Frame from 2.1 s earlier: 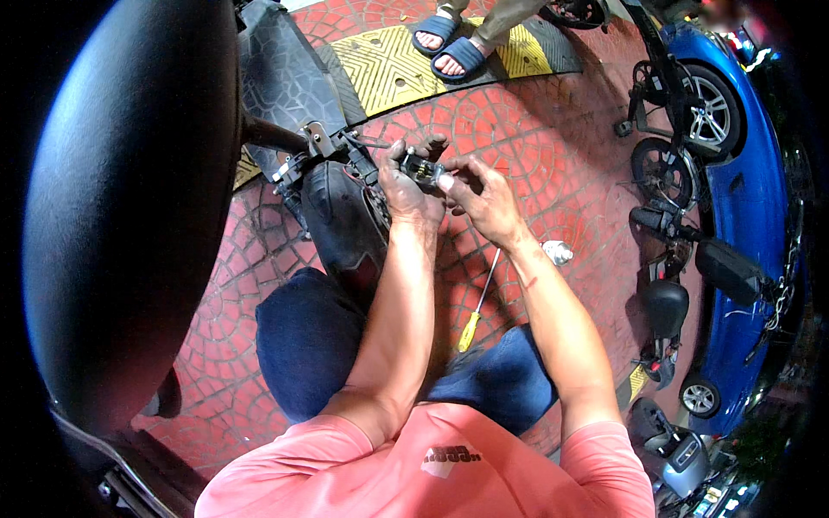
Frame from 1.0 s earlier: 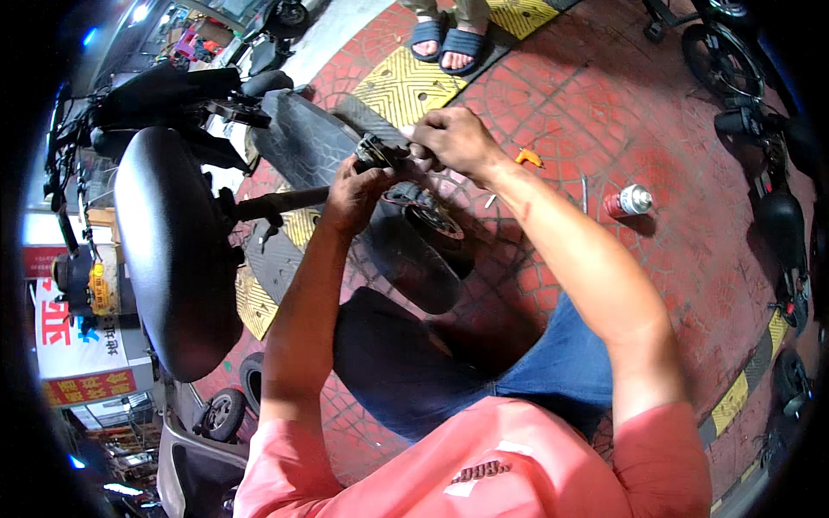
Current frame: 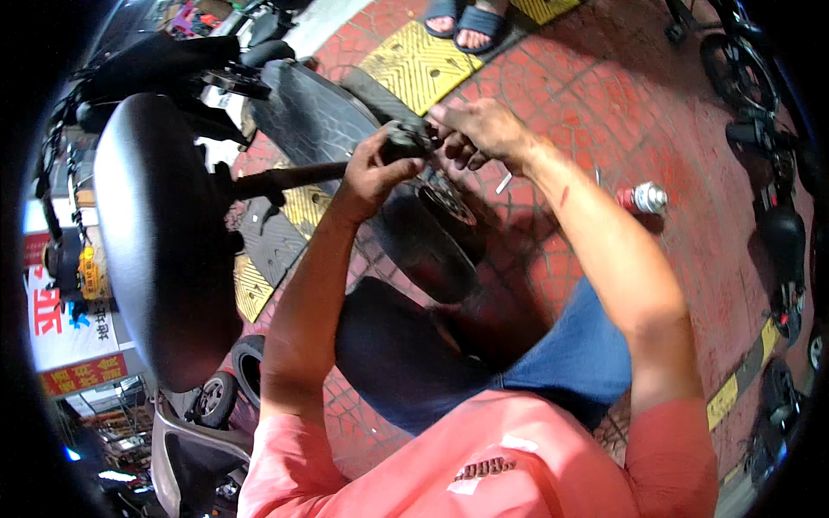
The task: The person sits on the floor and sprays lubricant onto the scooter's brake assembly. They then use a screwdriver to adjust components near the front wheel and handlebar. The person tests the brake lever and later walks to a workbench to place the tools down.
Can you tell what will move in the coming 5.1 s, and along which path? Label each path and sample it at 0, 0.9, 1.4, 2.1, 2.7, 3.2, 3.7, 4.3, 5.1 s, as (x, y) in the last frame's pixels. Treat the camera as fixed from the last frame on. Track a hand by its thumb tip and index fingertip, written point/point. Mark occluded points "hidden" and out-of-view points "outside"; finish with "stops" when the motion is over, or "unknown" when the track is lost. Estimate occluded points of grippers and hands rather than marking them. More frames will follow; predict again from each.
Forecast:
black brake caliper: (405, 140) (427, 180) (432, 187) (434, 187) (436, 190) (441, 186) (433, 187) (431, 185) (426, 187)
small dark bolt: hidden (472, 142) (472, 142) (472, 142) (472, 142) (472, 142) (472, 142) (465, 142) (455, 141)
left hand: (415, 164)/(423, 132) (405, 176)/(414, 168) (414, 169)/(417, 163) (410, 160)/(417, 153) (420, 165)/(418, 156) (420, 177)/(419, 170) (431, 200)/(420, 163) (434, 205)/(418, 172) (436, 209)/(427, 179)
right hand: (436, 109)/(442, 140) (446, 216)/(448, 204) (456, 217)/(462, 206) (456, 220)/(464, 204) (465, 216)/(466, 199) (457, 209)/(458, 192) (483, 169)/(491, 162) (479, 143)/(480, 132) (460, 133)/(454, 141)

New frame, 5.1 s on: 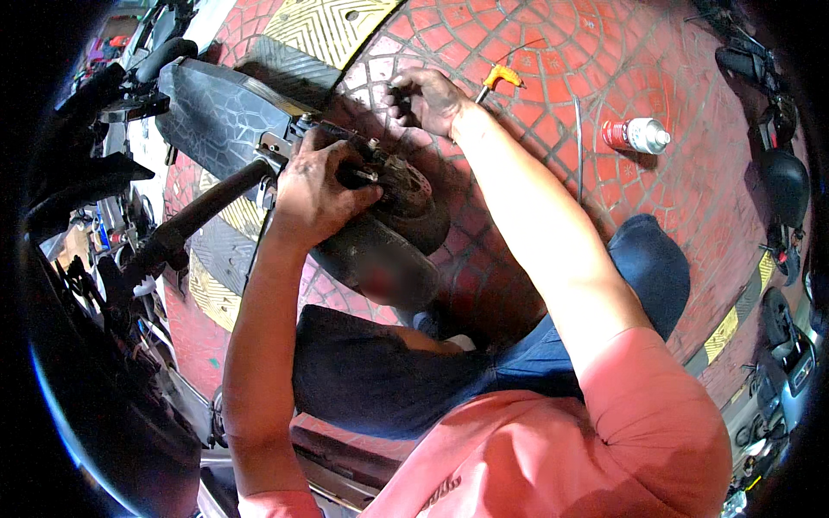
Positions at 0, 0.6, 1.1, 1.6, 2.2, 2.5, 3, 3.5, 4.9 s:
small dark bolt: (391, 91) (371, 158) (370, 160) (363, 163) (363, 160) (368, 158) hidden hidden hidden
right hand: (394, 80)/(389, 91) (381, 157)/(384, 149) (379, 163)/(381, 155) (369, 165)/(378, 157) (362, 163)/(371, 153) (374, 160)/(368, 146) (371, 157)/(369, 151) (362, 152)/(368, 151) (367, 158)/(375, 151)

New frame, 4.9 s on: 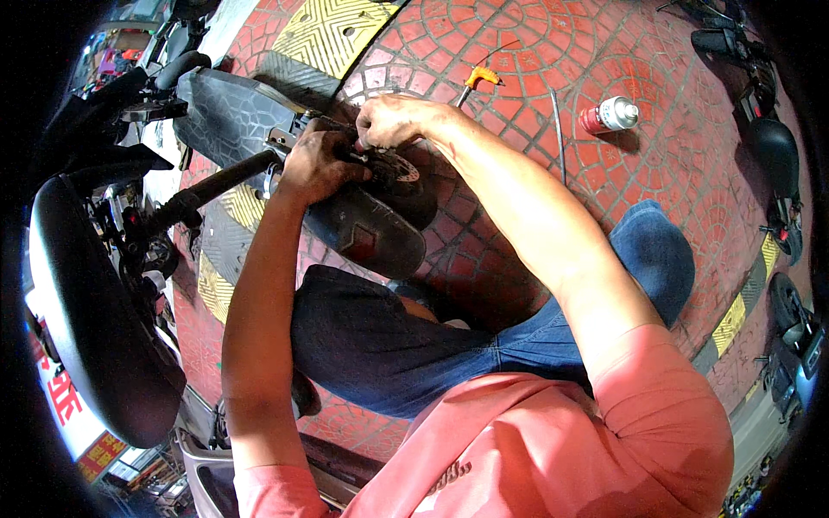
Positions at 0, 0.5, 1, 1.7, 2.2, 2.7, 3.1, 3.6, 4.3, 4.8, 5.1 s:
right hand: (361, 147)/(369, 143) (357, 145)/(370, 143) (364, 149)/(369, 145) (362, 149)/(371, 145) (361, 146)/(371, 148) (363, 147)/(374, 149) (358, 141)/(373, 146) (413, 115)/(407, 127) (393, 143)/(398, 144) (389, 150)/(392, 148) (389, 152)/(392, 148)

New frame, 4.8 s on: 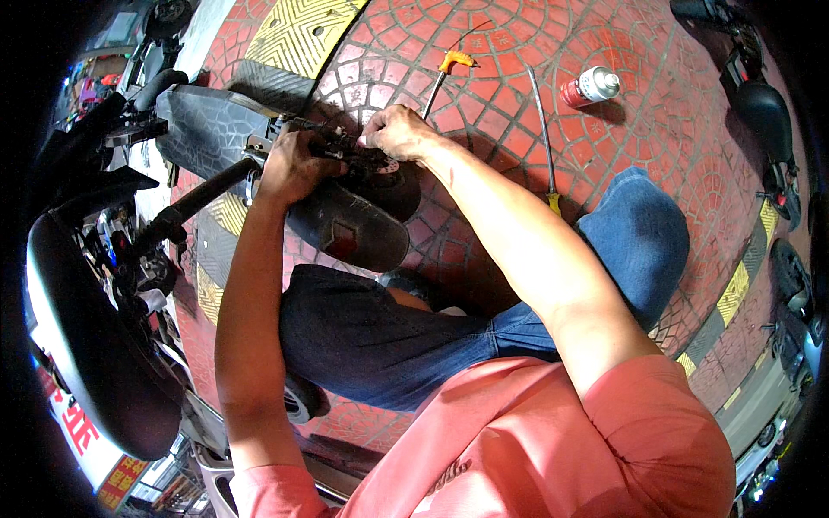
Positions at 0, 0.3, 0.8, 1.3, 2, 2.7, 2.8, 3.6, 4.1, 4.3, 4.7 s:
left hand: (343, 169)/(336, 145) (340, 171)/(333, 148) (341, 171)/(333, 141) (341, 169)/(334, 140) (340, 169)/(334, 140) (340, 166)/(335, 141) (340, 165)/(335, 141) (344, 164)/(336, 137) (345, 167)/(332, 132) (344, 160)/(329, 132) (335, 137)/(322, 130)
right hand: (365, 144)/(369, 142) (365, 146)/(368, 142) (367, 148)/(364, 140) (369, 146)/(372, 141) (366, 145)/(374, 144) (370, 146)/(373, 142) (369, 145)/(374, 142) (366, 144)/(381, 143) (365, 147)/(379, 144) (387, 110)/(400, 118) (440, 62)/(461, 63)

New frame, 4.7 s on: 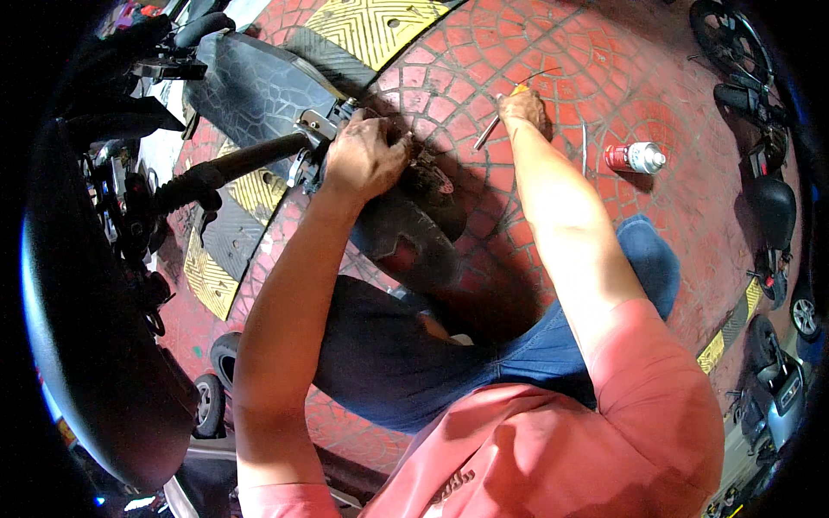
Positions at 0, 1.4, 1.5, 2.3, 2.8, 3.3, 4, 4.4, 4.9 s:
orange T-handle hex wrench: (503, 113) (468, 85) (460, 85) (468, 77) (466, 82) (446, 85) stops
left hand: (402, 141)/(387, 129) (396, 134)/(395, 130) (400, 130)/(394, 124) (394, 110)/(382, 103) (393, 114)/(382, 108) (373, 125)/(380, 114) (382, 117)/(377, 113) stops
right hand: (504, 93)/(521, 100) (477, 59)/(460, 68) (484, 61)/(463, 65) (487, 56)/(468, 66) (474, 60)/(465, 70) (465, 58)/(443, 61) (464, 61)/(445, 67) (463, 62)/(448, 69) (467, 62)/(453, 67)

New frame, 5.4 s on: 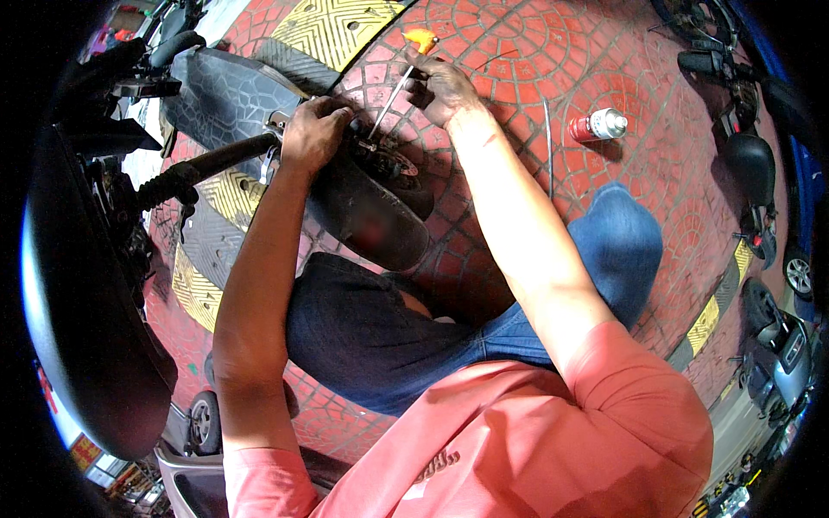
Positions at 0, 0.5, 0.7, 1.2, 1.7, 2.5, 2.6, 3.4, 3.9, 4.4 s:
orange T-handle hex wrench: (405, 75) (407, 75) (412, 73) (412, 75) (409, 79) (430, 75) (433, 81) (425, 89) stops
right hand: (412, 50)/(404, 61) (414, 51)/(405, 64) (416, 52)/(406, 63) (417, 53)/(406, 66) (413, 56)/(405, 66) (451, 57)/(434, 60) (454, 64)/(436, 66) (448, 73)/(428, 72) (444, 69)/(434, 76) (445, 64)/(433, 73)

